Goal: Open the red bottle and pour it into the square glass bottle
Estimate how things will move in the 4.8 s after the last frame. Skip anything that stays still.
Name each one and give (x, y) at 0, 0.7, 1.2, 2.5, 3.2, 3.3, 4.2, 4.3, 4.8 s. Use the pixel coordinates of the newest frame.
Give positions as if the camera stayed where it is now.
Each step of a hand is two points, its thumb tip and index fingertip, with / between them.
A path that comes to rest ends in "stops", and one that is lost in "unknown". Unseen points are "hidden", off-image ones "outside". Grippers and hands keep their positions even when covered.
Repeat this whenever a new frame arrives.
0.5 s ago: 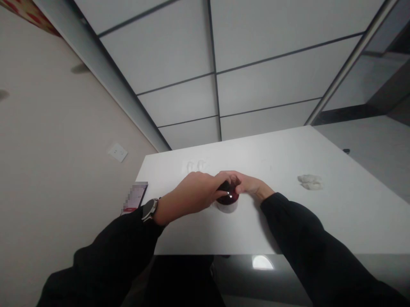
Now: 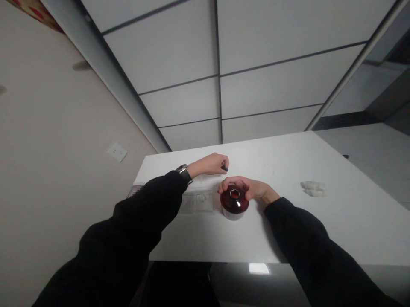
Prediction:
small black bottle cap: (224, 167) (232, 175) stops
round dark red bottle: (234, 202) (237, 202) (235, 223) (213, 236) stops
square clear glass bottle: (188, 203) (188, 203) (188, 203) (183, 228) (180, 231) stops
left hand: (223, 172)/(226, 170) (231, 176)/(239, 171) (178, 204)/(166, 184) (186, 255)/(174, 201) (185, 256)/(176, 212) (185, 254)/(177, 211) (183, 255)/(181, 228) stops
right hand: (251, 202)/(224, 191) (253, 203)/(226, 193) (253, 223)/(224, 213) (224, 232)/(194, 223) (222, 227)/(195, 220) (221, 227)/(196, 219) (221, 228)/(195, 221) stops

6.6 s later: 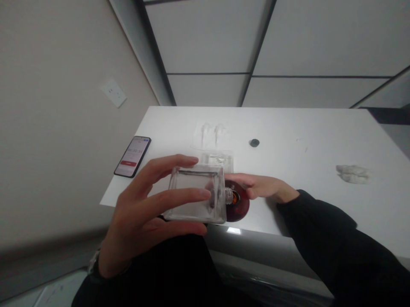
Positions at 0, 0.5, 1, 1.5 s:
left hand: (203, 225)/(208, 195) (204, 225)/(210, 195) (206, 226)/(215, 193) (210, 228)/(221, 197)

